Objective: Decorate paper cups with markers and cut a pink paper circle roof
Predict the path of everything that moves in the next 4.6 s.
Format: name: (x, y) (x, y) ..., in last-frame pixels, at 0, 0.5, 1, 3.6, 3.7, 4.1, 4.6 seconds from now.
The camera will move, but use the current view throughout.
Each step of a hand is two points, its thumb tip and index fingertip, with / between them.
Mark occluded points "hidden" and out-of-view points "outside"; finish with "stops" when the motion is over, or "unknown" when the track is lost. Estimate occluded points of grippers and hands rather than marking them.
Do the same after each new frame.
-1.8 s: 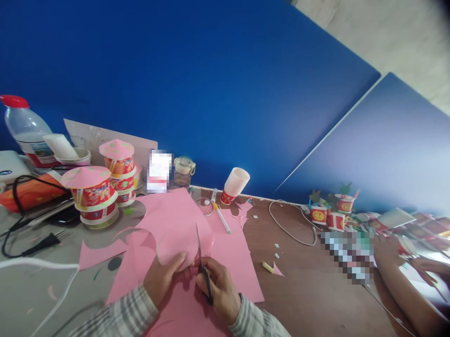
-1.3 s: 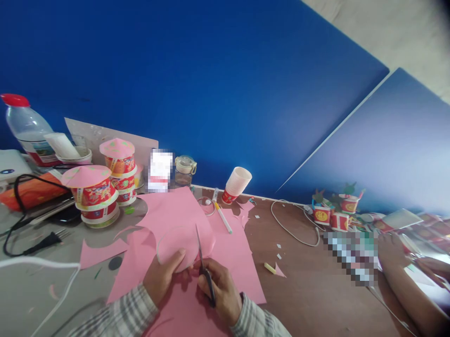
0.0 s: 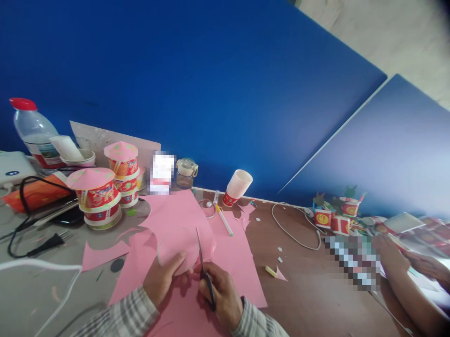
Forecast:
pink paper sheet: (178, 226) (179, 226) (180, 226) (184, 226) (184, 226) (188, 226) (188, 226)
left hand: (183, 252)/(185, 263) (184, 251)/(185, 264) (183, 252)/(185, 265) (175, 239)/(178, 231) (176, 239)/(179, 231) (179, 243)/(182, 235) (179, 243)/(183, 237)

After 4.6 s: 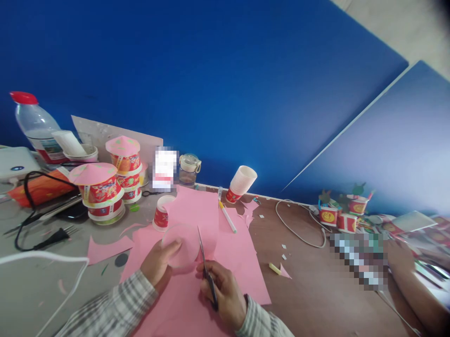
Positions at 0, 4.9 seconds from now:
right hand: (195, 283)/(198, 272) (193, 291)/(189, 270)

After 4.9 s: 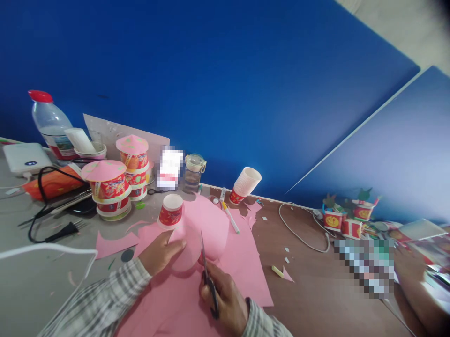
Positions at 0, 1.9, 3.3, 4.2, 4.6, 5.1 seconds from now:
right hand: (198, 288)/(193, 268) (201, 283)/(194, 277) (200, 285)/(200, 284) (199, 283)/(200, 286) (200, 288)/(202, 288) (200, 286)/(198, 282)

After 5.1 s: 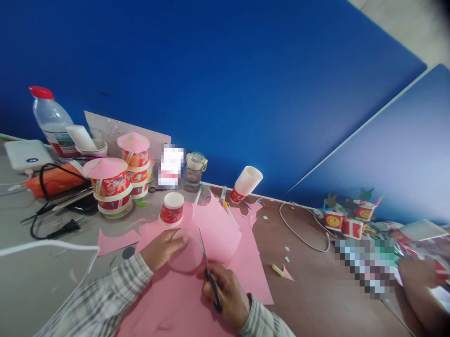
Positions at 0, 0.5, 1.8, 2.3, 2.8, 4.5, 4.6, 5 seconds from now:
pink paper sheet: (217, 230) (217, 231) (219, 234) (221, 234) (220, 235) (222, 237) stops
pink paper circle: (186, 251) (184, 252) (179, 254) (178, 255) (176, 255) stops
left hand: (190, 239)/(195, 238) (189, 237)/(195, 234) (188, 240)/(193, 237) (186, 240)/(190, 242) (186, 240)/(189, 242) (185, 242)/(187, 245) unknown
right hand: (202, 284)/(199, 280) (202, 288)/(199, 281) (205, 289)/(198, 281) (204, 291)/(198, 283) stops

